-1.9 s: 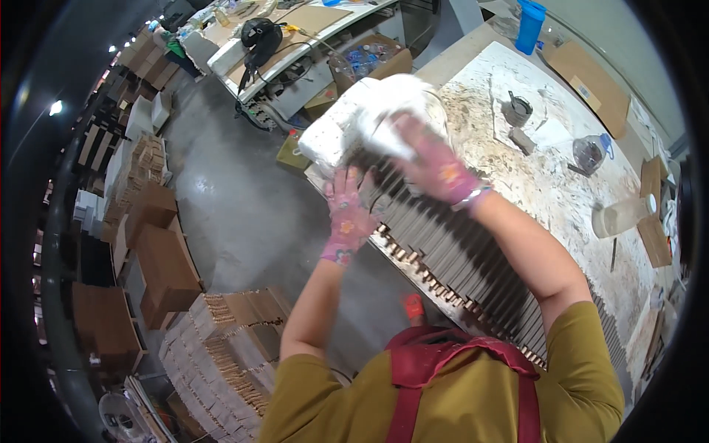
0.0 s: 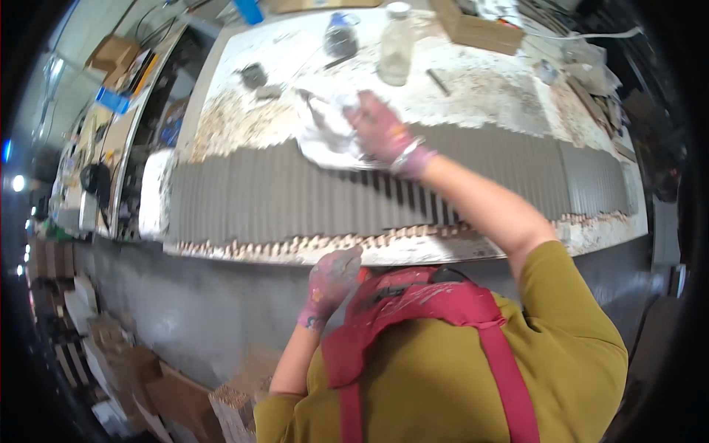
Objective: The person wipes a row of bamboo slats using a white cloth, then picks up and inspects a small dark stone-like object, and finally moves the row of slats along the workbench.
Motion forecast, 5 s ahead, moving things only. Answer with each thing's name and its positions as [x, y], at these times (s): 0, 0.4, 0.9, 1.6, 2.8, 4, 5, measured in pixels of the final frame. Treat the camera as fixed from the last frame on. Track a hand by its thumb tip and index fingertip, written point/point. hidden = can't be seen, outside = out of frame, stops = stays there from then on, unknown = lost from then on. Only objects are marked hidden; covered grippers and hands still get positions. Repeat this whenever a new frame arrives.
white cloth: [330, 133] [367, 149] [396, 133] [459, 185] [511, 229] [561, 205] [590, 204]
left hand: [354, 259]/[356, 251] [377, 257]/[375, 252] [399, 260]/[396, 248] [473, 265]/[469, 252] [494, 261]/[495, 246] [573, 252]/[567, 246] [573, 244]/[571, 236]
right hand: [342, 162]/[337, 153] [379, 170]/[373, 161] [409, 165]/[406, 160] [479, 159]/[475, 154] [541, 205]/[529, 190] [568, 198]/[558, 193] [599, 191]/[593, 186]

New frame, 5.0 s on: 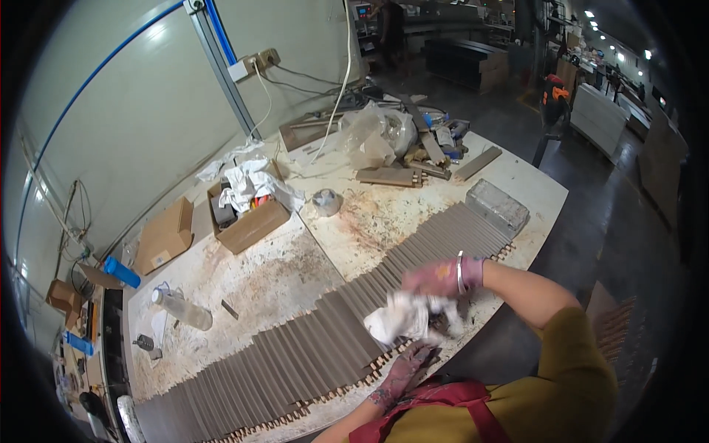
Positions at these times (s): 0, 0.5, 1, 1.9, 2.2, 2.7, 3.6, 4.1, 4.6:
white cloth: [408, 318] [436, 286] [427, 257] [451, 230] [472, 304] [496, 288] [243, 279] [271, 271] [271, 271]
row of gray bamboo slats: [332, 332] [332, 332] [332, 332] [332, 332] [332, 332] [332, 332] [332, 332] [332, 332] [395, 307]
left hand: [425, 359]/[433, 341] [443, 341]/[448, 335] [467, 312]/[469, 302] [478, 295]/[475, 289] [475, 320]/[467, 312] [475, 295]/[473, 292] [245, 283]/[234, 274] [380, 241]/[372, 214] [462, 224]/[456, 212]
right hand: [411, 296]/[403, 294] [438, 249]/[428, 249] [442, 215]/[434, 216] [468, 197]/[457, 193] [495, 275]/[485, 284] [510, 273]/[497, 284] [512, 248]/[512, 230] [496, 256]/[501, 234] [486, 265]/[491, 240]

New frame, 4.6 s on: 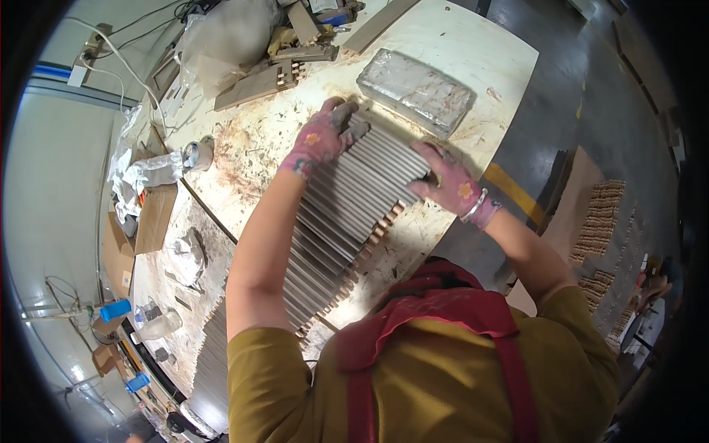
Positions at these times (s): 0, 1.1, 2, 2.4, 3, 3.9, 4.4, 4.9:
row of gray bamboo slats: [338, 210] [301, 238] [296, 261] [296, 261] [284, 282] [277, 297] stops
left hand: [363, 128]/[353, 107] [248, 191]/[228, 169] [321, 260]/[307, 223] [337, 231]/[324, 193] [287, 284]/[258, 259] [251, 277]/[230, 252] [253, 304]/[237, 279] [276, 331]/[244, 298]
right hand: [410, 189]/[415, 143] [417, 235]/[410, 202] [351, 242]/[343, 202] [382, 242]/[369, 209] [362, 278]/[339, 249] [330, 325]/[313, 312] [322, 326]/[297, 309] [290, 323]/[279, 289]

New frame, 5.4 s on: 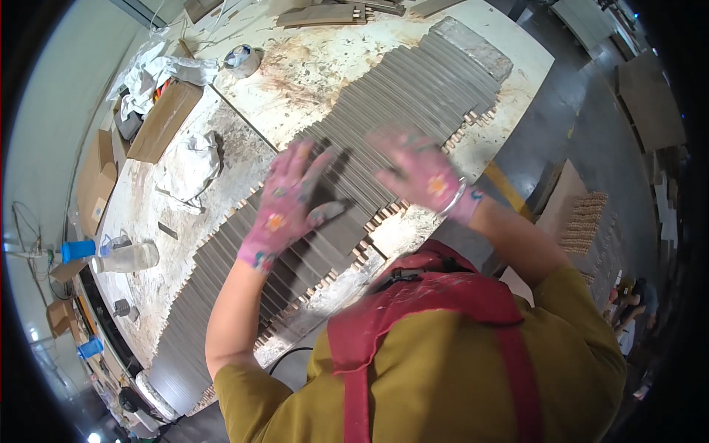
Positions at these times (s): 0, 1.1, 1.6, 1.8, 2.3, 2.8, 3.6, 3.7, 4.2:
row of gray bamboo slats: [321, 205] [359, 168] [380, 149] [386, 149] [393, 144] [345, 169] [303, 227] [303, 231] [286, 242]
left hand: [343, 204]/[329, 151] [437, 108]/[440, 79] [464, 80]/[461, 51] [466, 84]/[464, 56] [438, 58]/[418, 33] [333, 49]/[315, 33] [286, 195]/[276, 166] [294, 193]/[284, 166] [271, 197]/[273, 176]
right hand: [380, 177]/[372, 139] [462, 83]/[469, 63] [475, 62]/[481, 44] [476, 60]/[484, 43] [491, 81]/[504, 76] [484, 79]/[498, 69] [363, 273]/[350, 244] [360, 274]/[349, 242] [349, 275]/[336, 233]

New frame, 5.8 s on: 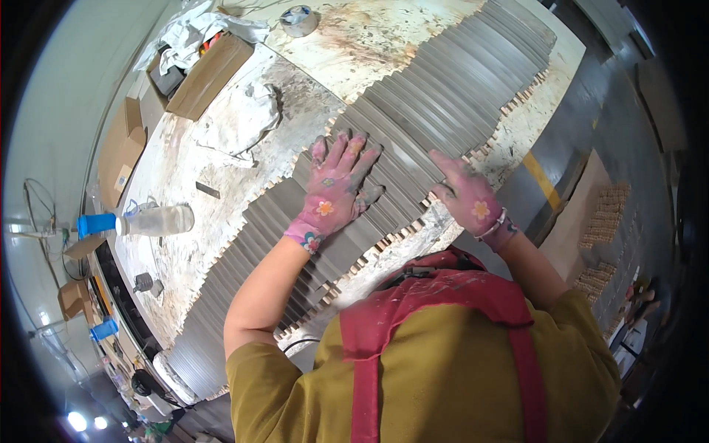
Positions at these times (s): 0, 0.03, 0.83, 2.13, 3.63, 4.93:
row of gray bamboo slats: [360, 188] [359, 189] [309, 229] [315, 225] [317, 223] [256, 284]
left hand: [377, 191]/[377, 152] [378, 189]/[377, 151] [239, 287]/[212, 281] [284, 187]/[277, 157] [264, 213]/[263, 189] [199, 344]/[180, 342]
right hand: [439, 190]/[439, 155] [442, 189]/[442, 154] [380, 230]/[365, 188] [332, 316]/[295, 294] [316, 281]/[312, 249] [289, 333]/[259, 309]

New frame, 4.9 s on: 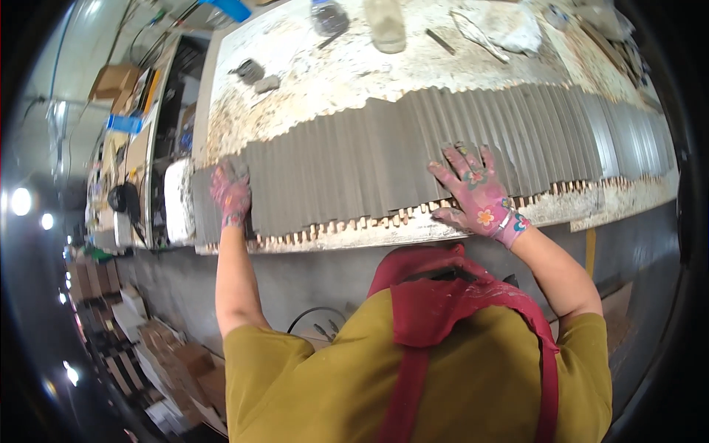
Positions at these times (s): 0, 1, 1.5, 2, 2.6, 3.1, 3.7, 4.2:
row of gray bamboo slats: [415, 150] [387, 158] [368, 163] [343, 168] [339, 169] [353, 165] [382, 164] [384, 168]
left hand: [246, 180]/[225, 163] [276, 165]/[267, 137] [276, 176]/[261, 143] [261, 207]/[243, 186] [242, 205]/[244, 183] [250, 163]/[244, 143] [286, 134]/[298, 117] [379, 125]/[395, 95]
right hand: [439, 213]/[435, 165] [437, 166]/[446, 123] [431, 162]/[433, 136] [432, 163]/[433, 135] [434, 164]/[434, 135] [412, 185]/[413, 148] [328, 267]/[330, 254] [385, 225]/[423, 209]

